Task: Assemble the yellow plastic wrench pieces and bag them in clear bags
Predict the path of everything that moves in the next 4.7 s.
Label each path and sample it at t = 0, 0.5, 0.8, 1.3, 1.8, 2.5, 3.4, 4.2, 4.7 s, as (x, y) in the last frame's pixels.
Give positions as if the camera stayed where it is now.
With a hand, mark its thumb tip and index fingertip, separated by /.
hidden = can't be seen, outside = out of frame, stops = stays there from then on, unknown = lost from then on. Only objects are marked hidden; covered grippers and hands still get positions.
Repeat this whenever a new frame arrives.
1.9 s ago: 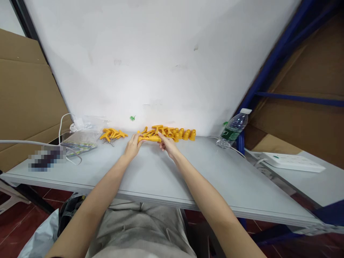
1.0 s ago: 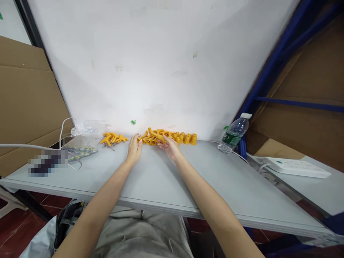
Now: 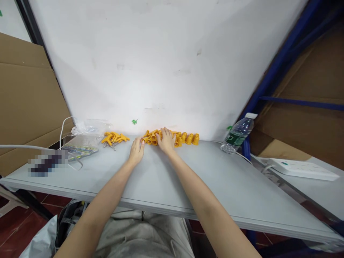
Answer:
yellow T-handle with metal spiral: hidden hidden hidden (107, 137) (107, 137) (108, 136) (118, 118) (137, 141) (141, 143)
yellow plastic sleeve: hidden hidden hidden (178, 137) (178, 137) (172, 137) (168, 138) (157, 143) (155, 144)
left hand: (143, 141)/(144, 138) (144, 142)/(145, 139) (144, 142)/(145, 139) (145, 143)/(147, 142) (147, 149)/(148, 152) (109, 142)/(110, 138) (118, 123)/(125, 123) (135, 144)/(138, 138) (138, 145)/(142, 140)
right hand: (158, 134)/(160, 130) (177, 139)/(177, 138) (179, 140)/(177, 142) (180, 144)/(179, 145) (182, 144)/(182, 144) (171, 141)/(173, 134) (168, 142)/(168, 136) (159, 146)/(159, 140) (157, 147)/(157, 140)

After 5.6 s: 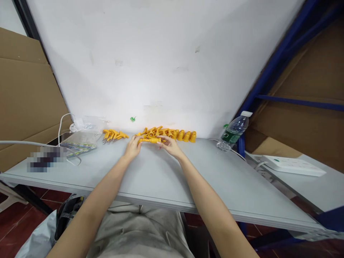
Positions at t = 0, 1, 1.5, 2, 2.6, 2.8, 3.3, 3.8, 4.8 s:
yellow T-handle with metal spiral: (141, 140) (141, 140) (142, 141) (143, 141) (142, 141) (143, 141) (150, 120) (145, 127) (143, 129)
yellow plastic sleeve: (154, 140) (155, 139) (154, 140) (156, 141) (156, 141) (156, 141) (156, 128) (146, 133) (145, 136)
left hand: (140, 142)/(143, 138) (143, 141)/(143, 139) (144, 142)/(144, 139) (146, 142)/(146, 138) (145, 142)/(145, 139) (145, 143)/(145, 139) (137, 137)/(136, 133) (133, 137)/(134, 135) (136, 139)/(138, 137)
right hand: (157, 141)/(156, 137) (158, 141)/(157, 137) (159, 136)/(162, 144) (160, 132)/(163, 144) (160, 132)/(158, 141) (159, 134)/(157, 141) (155, 127)/(156, 126) (142, 135)/(142, 133) (174, 131)/(174, 134)

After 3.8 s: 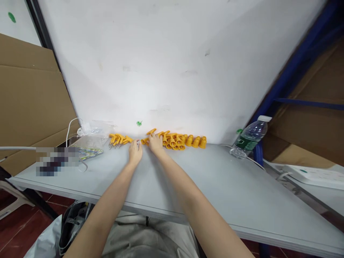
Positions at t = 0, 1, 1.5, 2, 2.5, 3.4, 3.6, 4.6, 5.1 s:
yellow T-handle with metal spiral: hidden (115, 139) (115, 139) (114, 137) (119, 130) (147, 150) (146, 151) stops
yellow plastic sleeve: (190, 140) (188, 141) (188, 145) (191, 150) (191, 152) (159, 149) (161, 149) stops
left hand: (139, 143)/(140, 141) (143, 145)/(144, 143) (129, 141)/(131, 137) (125, 140)/(121, 140) (122, 131)/(123, 135) (145, 141)/(144, 146) (146, 143)/(143, 146) stops
right hand: (149, 141)/(148, 138) (182, 136)/(181, 139) (188, 144)/(184, 143) (187, 151)/(190, 151) (187, 155)/(191, 156) (159, 153)/(158, 148) (161, 152)/(159, 147) (166, 149)/(163, 144) (165, 149)/(161, 144)

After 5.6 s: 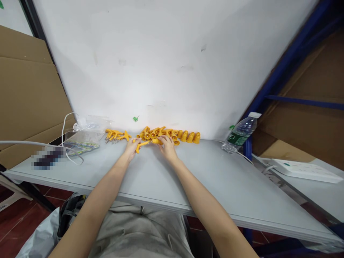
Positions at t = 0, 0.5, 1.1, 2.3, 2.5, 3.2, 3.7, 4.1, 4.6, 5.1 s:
yellow T-handle with metal spiral: (140, 146) (141, 144) (143, 142) (143, 139) stops
right hand: (159, 143)/(155, 139) (157, 143)/(154, 137) (158, 144)/(154, 138) (162, 133)/(160, 146) (158, 139)/(157, 139) (159, 136)/(158, 141) (158, 139)/(158, 137) (158, 139)/(158, 138) (159, 138)/(158, 141) (159, 136)/(162, 142)

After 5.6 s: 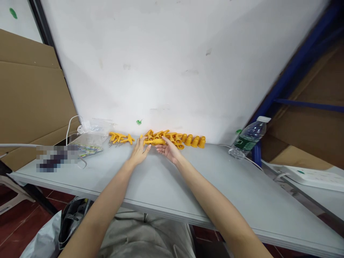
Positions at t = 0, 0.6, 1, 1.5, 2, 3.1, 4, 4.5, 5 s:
yellow T-handle with metal spiral: (146, 142) (143, 131) (142, 133) (145, 135) (143, 136) (143, 136) (143, 136) (143, 136) hidden
yellow plastic sleeve: (159, 142) (141, 138) (140, 140) (141, 141) (141, 142) (141, 142) (141, 142) hidden hidden
yellow T-handle with metal spiral: hidden hidden hidden hidden (121, 139) (121, 139) (126, 134) (136, 141) (144, 141)
yellow plastic sleeve: hidden hidden hidden (184, 138) (184, 138) (190, 148) (190, 143) (161, 148) (159, 146)
left hand: (149, 145)/(147, 138) (126, 140)/(123, 137) (127, 139)/(126, 138) (129, 139)/(127, 138) (130, 139)/(129, 138) (135, 144)/(133, 140) (130, 133)/(127, 131) (134, 138)/(134, 134) (140, 137)/(141, 134)
right hand: (161, 136)/(159, 141) (141, 139)/(138, 135) (140, 141)/(138, 139) (139, 141)/(141, 138) (146, 133)/(147, 128) (186, 150)/(189, 147) (189, 145)/(190, 140) (162, 150)/(159, 144) (160, 148)/(159, 141)

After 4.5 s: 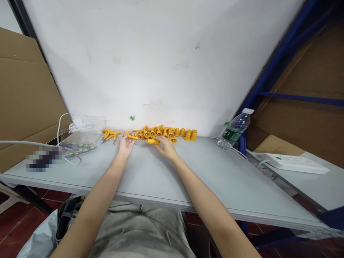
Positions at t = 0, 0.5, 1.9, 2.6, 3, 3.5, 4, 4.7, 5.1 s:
yellow T-handle with metal spiral: (129, 136) (137, 136) (139, 139) stops
left hand: (128, 133)/(127, 130) (133, 132)/(134, 129) (140, 141)/(142, 137) (140, 141)/(142, 137) (142, 141)/(143, 136) stops
right hand: (155, 144)/(152, 138) (152, 142)/(152, 136) (156, 141)/(155, 136) (158, 139)/(157, 136) (162, 131)/(159, 142) (159, 135)/(158, 140) (158, 139)/(157, 134) (160, 134)/(162, 144) (158, 139)/(157, 133)

